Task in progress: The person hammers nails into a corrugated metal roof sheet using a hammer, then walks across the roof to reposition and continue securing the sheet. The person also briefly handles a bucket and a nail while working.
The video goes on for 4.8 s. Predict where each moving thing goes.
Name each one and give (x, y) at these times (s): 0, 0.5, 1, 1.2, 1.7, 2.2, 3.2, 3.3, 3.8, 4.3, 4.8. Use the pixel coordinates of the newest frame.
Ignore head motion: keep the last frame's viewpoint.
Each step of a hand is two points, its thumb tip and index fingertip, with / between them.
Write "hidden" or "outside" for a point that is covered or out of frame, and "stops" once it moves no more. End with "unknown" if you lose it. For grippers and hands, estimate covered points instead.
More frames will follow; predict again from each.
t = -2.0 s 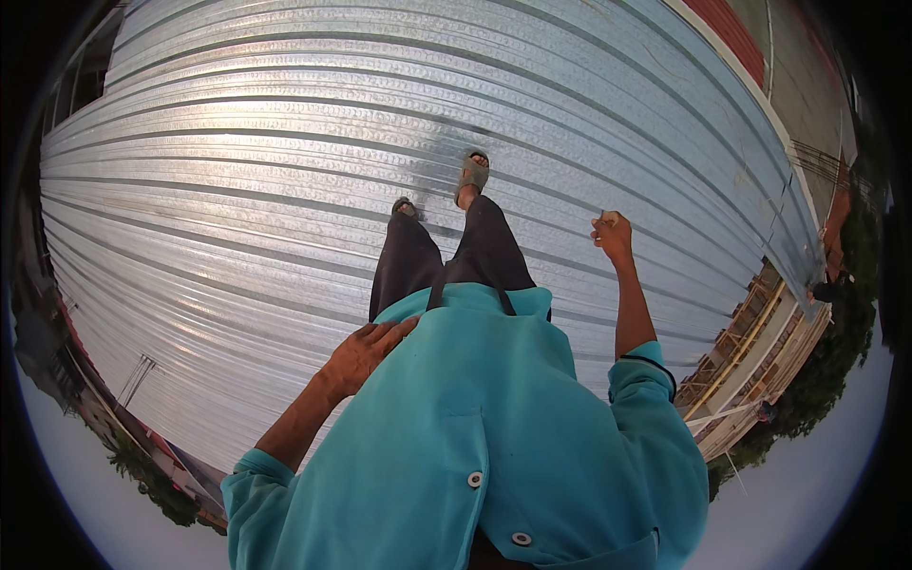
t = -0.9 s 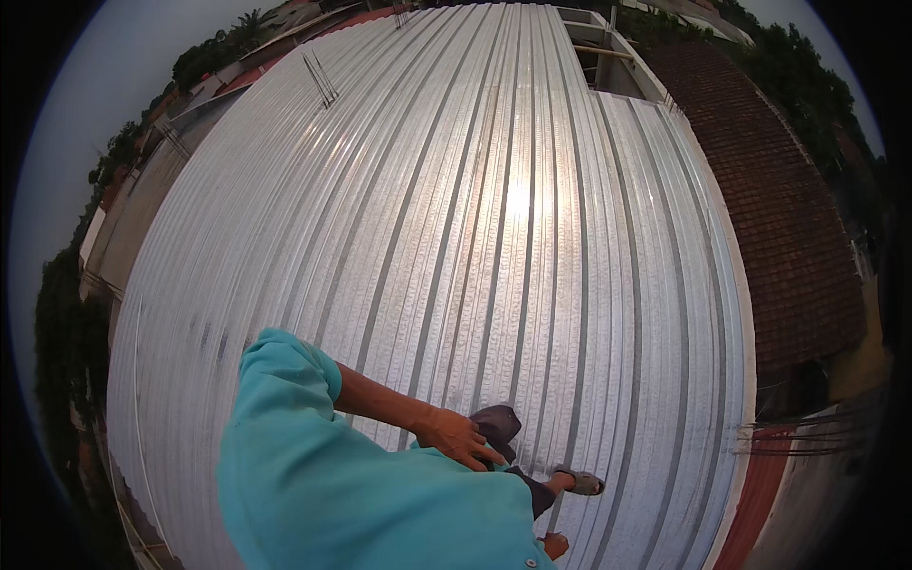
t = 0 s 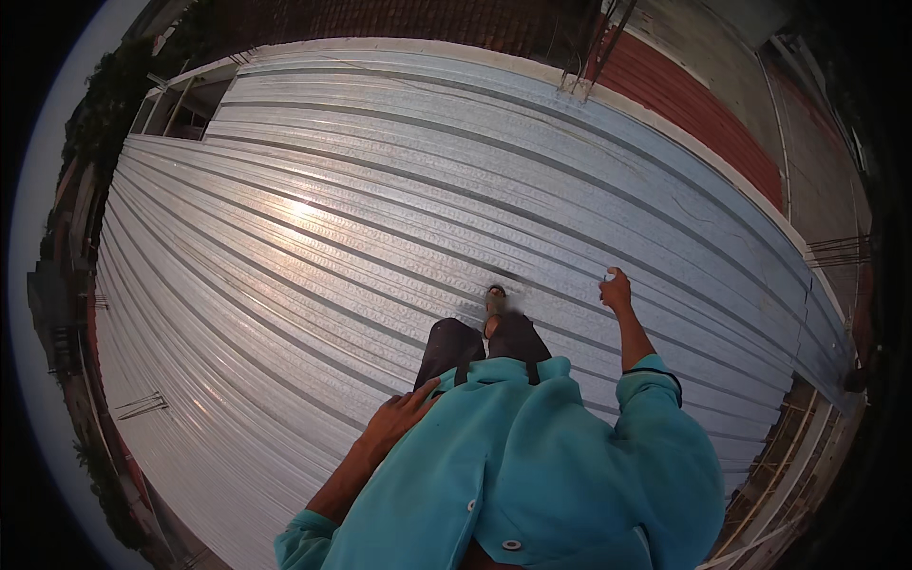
small thin nail: (608, 275) (566, 467) (584, 425) (620, 413) (585, 412) (613, 406) (548, 441) (556, 443) (592, 458) (579, 457) (638, 470)
left hand: (429, 424)/(443, 393) (442, 413)/(477, 400) (513, 387)/(542, 382) (539, 370)/(568, 368) (589, 310)/(613, 313) (597, 330)/(619, 338) (608, 370)/(627, 384) (611, 368)/(629, 383) (628, 387)/(642, 400) (660, 392)/(677, 408) (708, 396)/(721, 412)
right hand: (600, 287)/(606, 274) (556, 468)/(558, 472) (577, 426)/(578, 428) (612, 411)/(613, 414) (569, 417)/(575, 416) (606, 403)/(603, 406) (540, 435)/(538, 437) (551, 436)/(549, 443) (588, 452)/(582, 453) (578, 451)/(572, 456) (635, 466)/(633, 470)

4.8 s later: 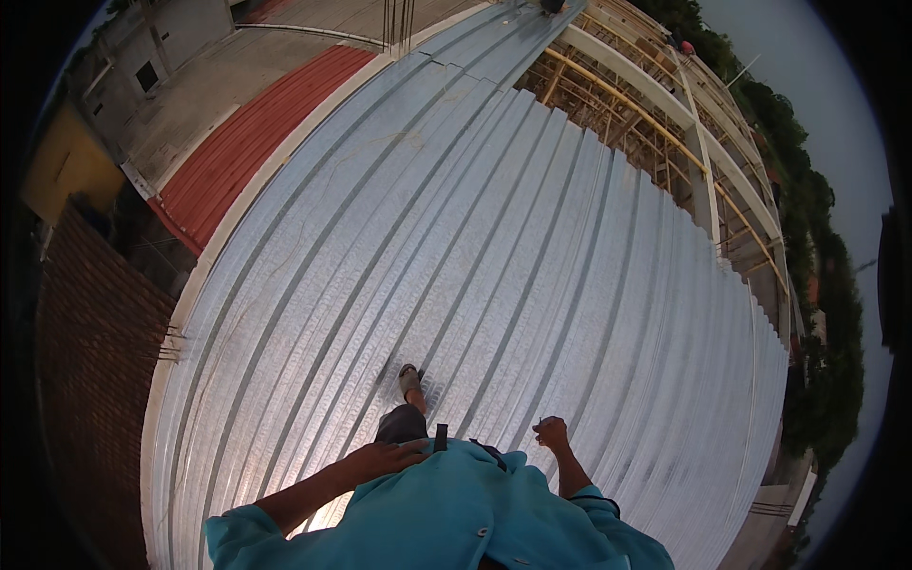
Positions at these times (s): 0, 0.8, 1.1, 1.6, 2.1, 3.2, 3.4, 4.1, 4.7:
small thin nail: (539, 422) (542, 365) (564, 258) (552, 200) (558, 178) (543, 69) (526, 55) (485, 34) (505, 47)
left hand: (404, 474)/(431, 455) (433, 380)/(453, 352) (474, 299)/(494, 266) (489, 193)/(507, 179) (472, 97)/(489, 93) (489, 34)/(492, 31) (476, 30)/(476, 25) outside outside
right hand: (531, 427)/(536, 428) (538, 377)/(542, 375) (559, 269)/(562, 270) (549, 206)/(552, 208) (554, 180)/(557, 181) (542, 70)/(544, 72) (525, 56)/(527, 58) (485, 34)/(487, 36) (501, 47)/(505, 48)

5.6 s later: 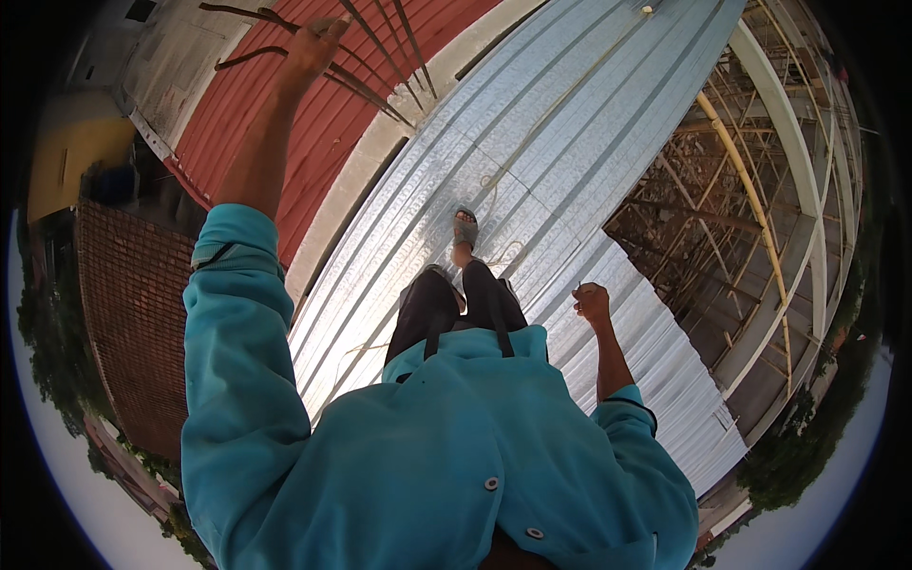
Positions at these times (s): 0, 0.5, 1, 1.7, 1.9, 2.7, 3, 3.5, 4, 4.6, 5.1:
small thin nail: (579, 288) (568, 243) (493, 179) (401, 244) (390, 264) (383, 282) (460, 280) (552, 290) (562, 325) (553, 329) (557, 318)
left hand: (346, 17)/(337, 17) (337, 25)/(347, 35) (343, 23)/(355, 38) (370, 48)/(357, 68) (372, 49)/(358, 69) (360, 32)/(349, 54) (341, 6)/(335, 30) (303, 1)/(308, 23) (300, 6)/(308, 27) (299, 2)/(312, 18) outside/(305, 20)
right hand: (572, 291)/(576, 293) (561, 250)/(565, 251) (490, 184)/(492, 187) (397, 243)/(399, 244) (379, 263)/(382, 263) (372, 286)/(378, 285) (444, 283)/(452, 282) (541, 289)/(544, 293) (567, 322)/(564, 325) (553, 326)/(552, 328) (555, 316)/(554, 319)

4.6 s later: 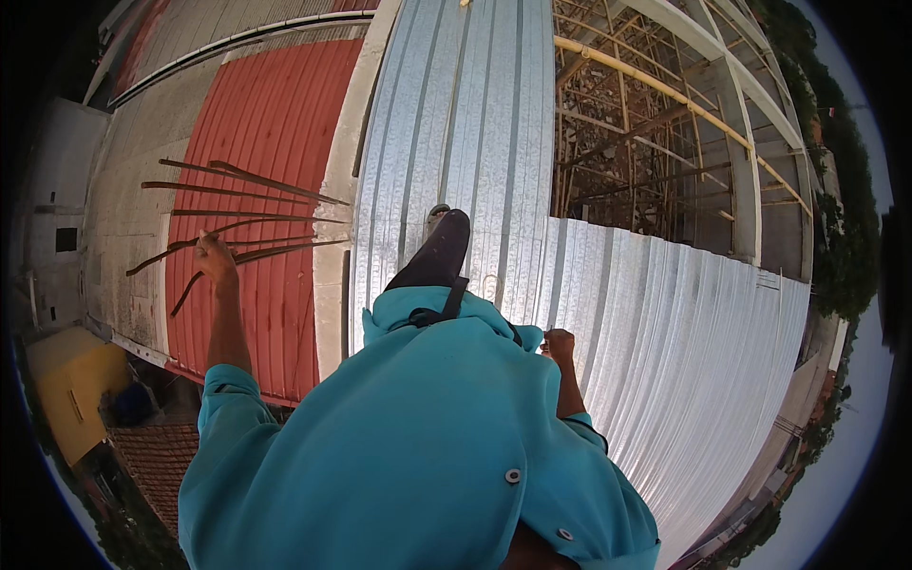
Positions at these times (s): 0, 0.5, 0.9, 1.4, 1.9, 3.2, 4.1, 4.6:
small thin nail: (546, 335) (544, 325) (546, 319) (548, 278) (545, 295) (549, 299) (541, 270) (544, 275)
right hand: (544, 332)/(544, 335) (541, 324)/(541, 327) (539, 329)/(542, 328) (540, 284)/(545, 287) (537, 298)/(543, 304) (542, 306)/(544, 306) (534, 279)/(541, 277) (541, 295)/(542, 285)

